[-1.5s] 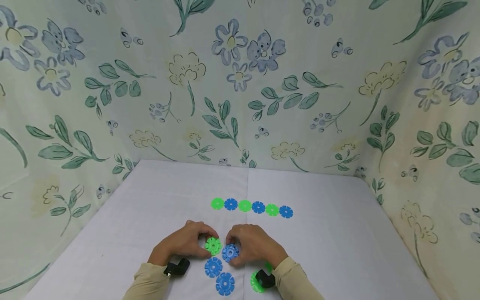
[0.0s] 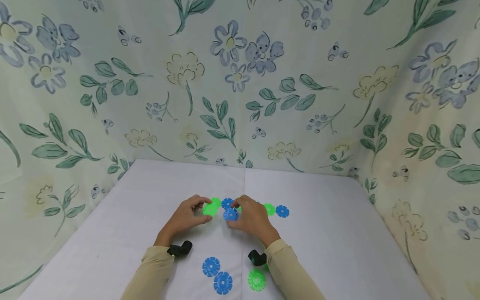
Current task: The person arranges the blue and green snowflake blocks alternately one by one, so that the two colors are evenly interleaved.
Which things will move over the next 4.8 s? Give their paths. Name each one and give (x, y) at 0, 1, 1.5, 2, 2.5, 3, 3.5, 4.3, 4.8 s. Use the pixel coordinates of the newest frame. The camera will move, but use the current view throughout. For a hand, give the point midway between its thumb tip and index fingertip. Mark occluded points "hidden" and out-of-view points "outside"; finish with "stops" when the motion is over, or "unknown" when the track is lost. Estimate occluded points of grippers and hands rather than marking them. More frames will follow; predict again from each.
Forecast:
right hand: (233, 216) (229, 219) (228, 219) (228, 220) (228, 221) (228, 221) (235, 215) (261, 220) (269, 239)

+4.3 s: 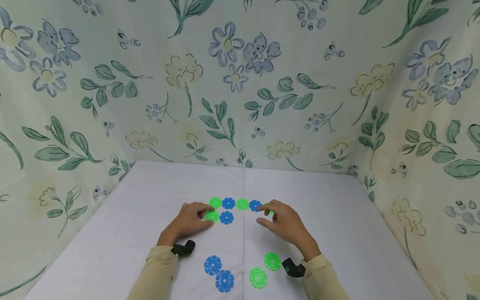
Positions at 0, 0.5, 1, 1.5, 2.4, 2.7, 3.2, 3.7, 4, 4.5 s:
right hand: (261, 218) (270, 237) (276, 249) (277, 259) (276, 262) stops

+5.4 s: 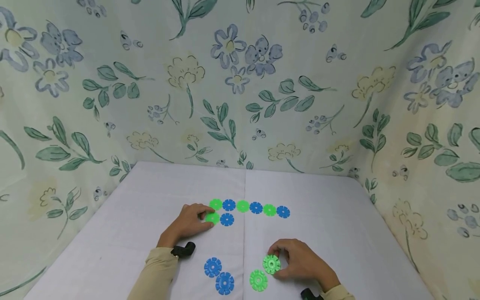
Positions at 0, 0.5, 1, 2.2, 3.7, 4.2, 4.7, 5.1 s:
green snowflake block: (271, 264) (273, 264) (272, 257) (260, 230) (252, 212) (248, 211) (246, 213) (246, 215)
right hand: (275, 268) (276, 267) (275, 260) (264, 233) (256, 214) (251, 213) (249, 215) (248, 217)

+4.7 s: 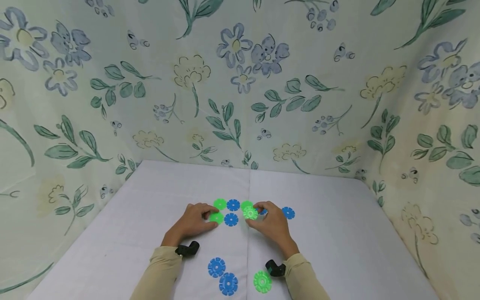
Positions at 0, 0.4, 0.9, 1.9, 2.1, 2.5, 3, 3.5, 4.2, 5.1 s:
right hand: (253, 216) (253, 217) (251, 220) (251, 222) (251, 222) (251, 223) (250, 222) (247, 222) (238, 231) (232, 271)

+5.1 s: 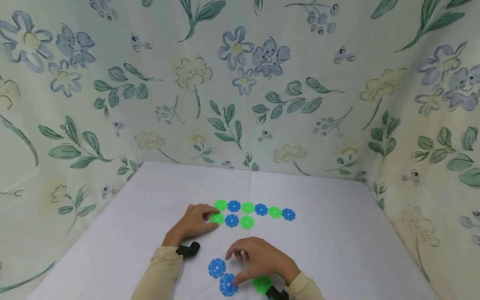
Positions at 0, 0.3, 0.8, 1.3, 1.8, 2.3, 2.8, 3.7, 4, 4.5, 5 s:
blue snowflake block: (229, 285) (229, 285) (229, 285) (228, 285) (229, 287) (229, 287) (228, 288) (231, 277) (231, 271) (232, 263) (246, 242)
right hand: (233, 272) (231, 281) (232, 285) (231, 287) (230, 289) (228, 290) (227, 290) (232, 280) (232, 274) (235, 265) (249, 246)

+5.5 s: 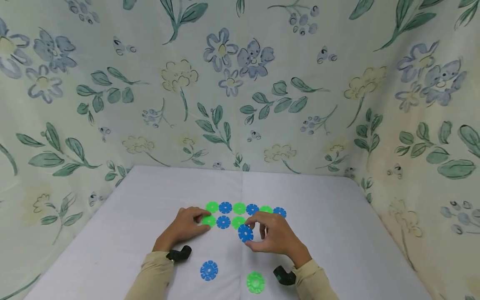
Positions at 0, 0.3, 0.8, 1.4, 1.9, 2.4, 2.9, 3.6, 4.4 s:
blue snowflake block: (245, 233) (251, 227) (255, 219) (254, 217) (255, 220) (255, 222) stops
right hand: (248, 236) (254, 231) (259, 222) (258, 220) (259, 222) stops

